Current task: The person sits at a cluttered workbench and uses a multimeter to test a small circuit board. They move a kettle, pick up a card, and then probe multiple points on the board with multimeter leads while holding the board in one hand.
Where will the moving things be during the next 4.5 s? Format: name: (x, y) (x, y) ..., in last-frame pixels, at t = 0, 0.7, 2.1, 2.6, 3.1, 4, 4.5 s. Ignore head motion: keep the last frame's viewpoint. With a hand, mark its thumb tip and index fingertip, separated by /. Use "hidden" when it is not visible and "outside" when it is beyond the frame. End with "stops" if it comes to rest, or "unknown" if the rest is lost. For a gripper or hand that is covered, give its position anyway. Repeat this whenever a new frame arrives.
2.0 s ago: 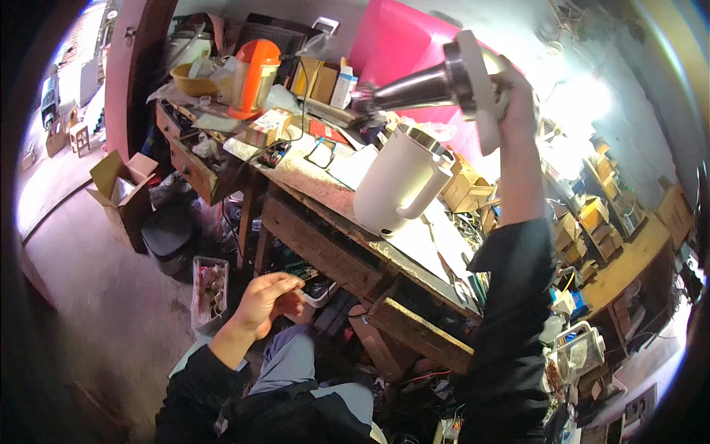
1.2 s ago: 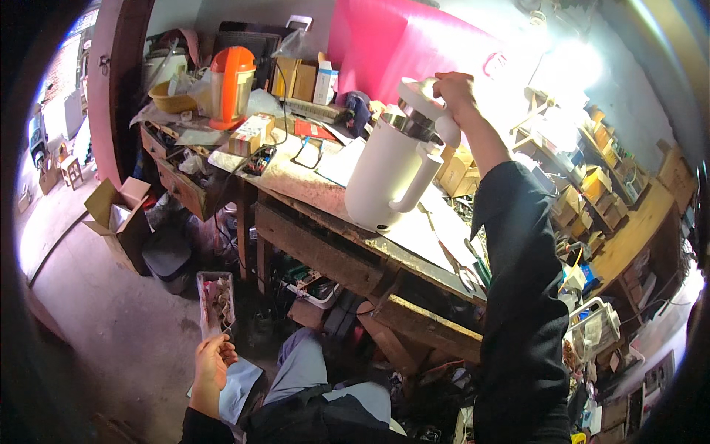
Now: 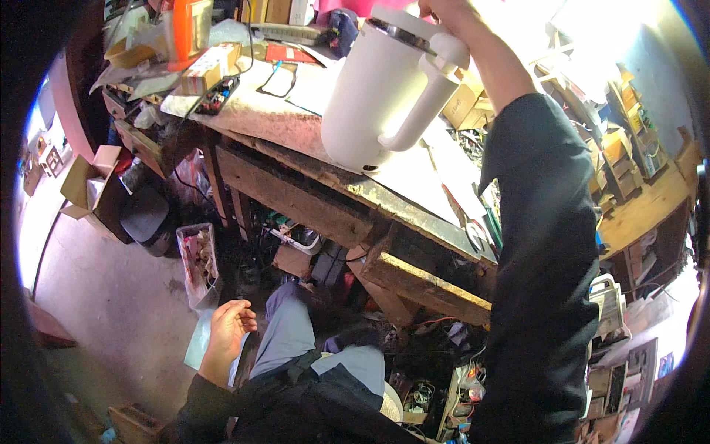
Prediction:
white kettle body with handle: (377, 102) (355, 90) (383, 92) (367, 85) (365, 92) (365, 98) (336, 48)
white kettle lid with steel motor head: (410, 29) (398, 27) (430, 19) (408, 21) (400, 24) (392, 12) outside
left hand: (239, 302)/(245, 304) (417, 123)/(408, 96) (454, 108)/(439, 98) (434, 110)/(420, 106) (430, 114)/(424, 100) (298, 115)/(290, 108) (294, 120)/(285, 117)
right hand: (431, 21)/(419, 15) (407, 14)/(414, 14) outside (415, 6)/outside (403, 23)/(402, 20) (416, 76)/(413, 85) (399, 34)/(402, 39)

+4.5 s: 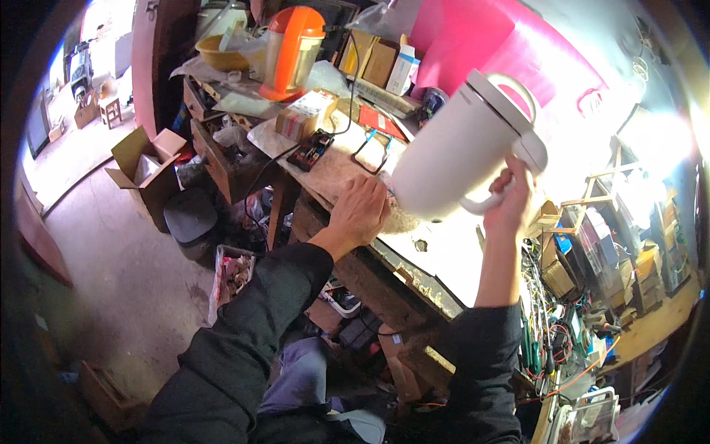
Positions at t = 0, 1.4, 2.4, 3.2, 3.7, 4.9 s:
white kettle body with handle: (455, 155) (393, 97) (397, 100) (382, 97) stops
white kettle lid with steel motor head: (505, 102) (413, 53) (424, 60) (404, 49) stops
left hand: (387, 200)/(379, 194) (384, 209)/(381, 203) (386, 208)/(381, 205) (381, 210)/(378, 200) (387, 205)/(382, 199) (307, 322)/(314, 314)
right hand: (510, 158)/(511, 163) (430, 91)/(429, 93) (437, 99)/(441, 97) (410, 105)/(412, 108) (418, 204)/(419, 186) (409, 367)/(411, 360)

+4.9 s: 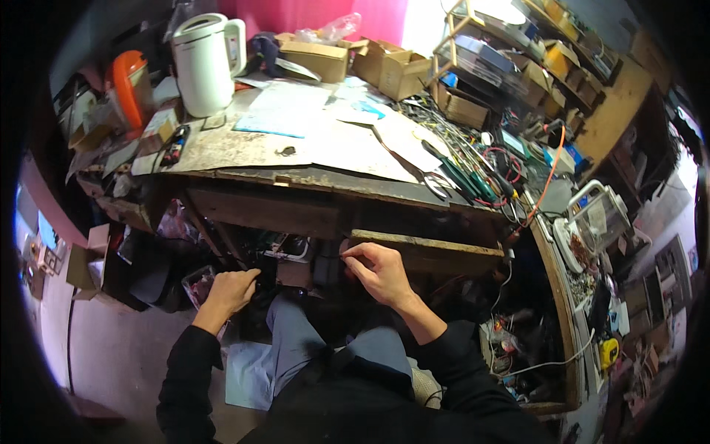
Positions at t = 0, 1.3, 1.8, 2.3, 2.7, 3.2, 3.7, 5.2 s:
small card with handwriting: (402, 142) (403, 145) (370, 121) (363, 123) (361, 123) (363, 124) (361, 124) (345, 114)
left hand: (255, 282)/(257, 273) (379, 261)/(386, 237) stops
right hand: (349, 262)/(347, 255) (427, 160)/(427, 153) (401, 146)/(401, 133) (396, 149)/(397, 134) (395, 150)/(396, 135) (397, 151)/(398, 135) (396, 152)/(398, 135) (389, 153)/(391, 137)

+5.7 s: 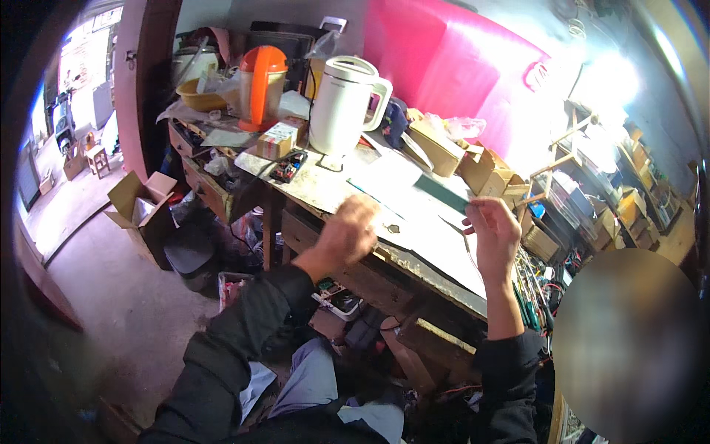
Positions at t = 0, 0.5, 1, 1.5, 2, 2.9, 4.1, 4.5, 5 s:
small card with handwriting: (442, 194) (372, 83) (336, 69) hidden hidden hidden hidden hidden hidden
left hand: (375, 232)/(380, 210) (373, 212)/(356, 185) (368, 215)/(351, 193) (373, 213)/(357, 190) (356, 210)/(341, 191) (360, 206)/(349, 188) stops
right hand: (471, 208)/(471, 203) (396, 85)/(397, 82) (351, 65)/(350, 63) (344, 72)/(346, 63) (418, 111)/(418, 107) (464, 233)/(468, 223) (503, 238)/(501, 240) (508, 276)/(510, 275) (498, 280)/(503, 284)

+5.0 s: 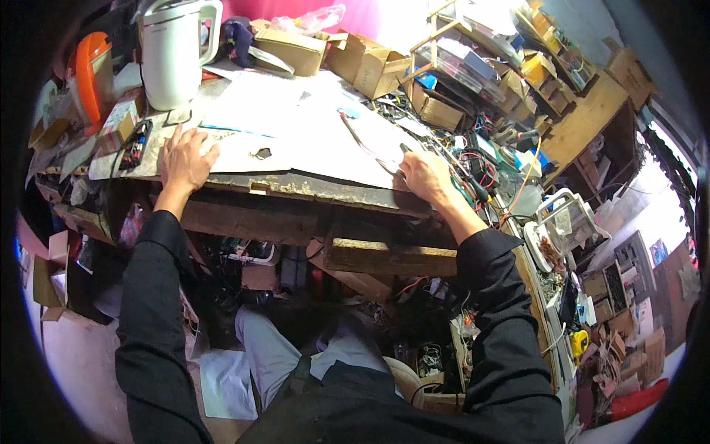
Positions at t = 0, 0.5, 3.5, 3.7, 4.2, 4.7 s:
red and black multimeter leads: (383, 164) (471, 158) (478, 173) stops
left hand: (213, 148)/(201, 137) (210, 149)/(199, 139) (77, 214)/(76, 203) (75, 221)/(73, 210) (103, 260)/(101, 249) (123, 266)/(122, 255)
right hand: (402, 163)/(410, 166) (486, 160)/(492, 158) (473, 324)/(475, 324) (474, 328)/(474, 329) (475, 333)/(477, 330) (474, 334)/(478, 332)

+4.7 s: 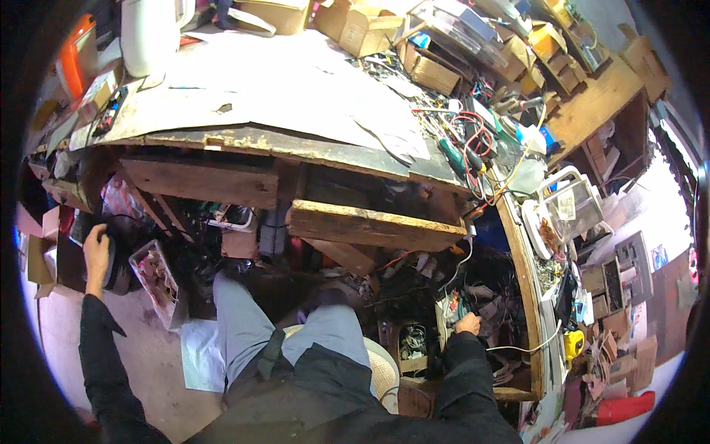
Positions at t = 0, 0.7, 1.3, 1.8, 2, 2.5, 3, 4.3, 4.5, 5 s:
metal scissors: (386, 142) (386, 142) (386, 142) (386, 142) (386, 142) (386, 142) (393, 140) hidden hidden (403, 124)
left hand: (101, 237)/(101, 227) (62, 251)/(41, 238) (77, 287)/(69, 274) (85, 283)/(76, 269) (93, 273)/(86, 260) (97, 266)/(95, 259) (105, 281)/(105, 274) (156, 273)/(191, 259) (156, 285)/(171, 291) (102, 135)/(89, 141)
right hand: (462, 320)/(467, 318) (392, 255)/(392, 250) (459, 316)/(461, 317) (454, 321)/(460, 318) (456, 318)/(458, 317) (407, 196)/(412, 189) (389, 131)/(394, 134) (224, 274)/(209, 249) (275, 218)/(264, 208) (303, 206)/(316, 208)

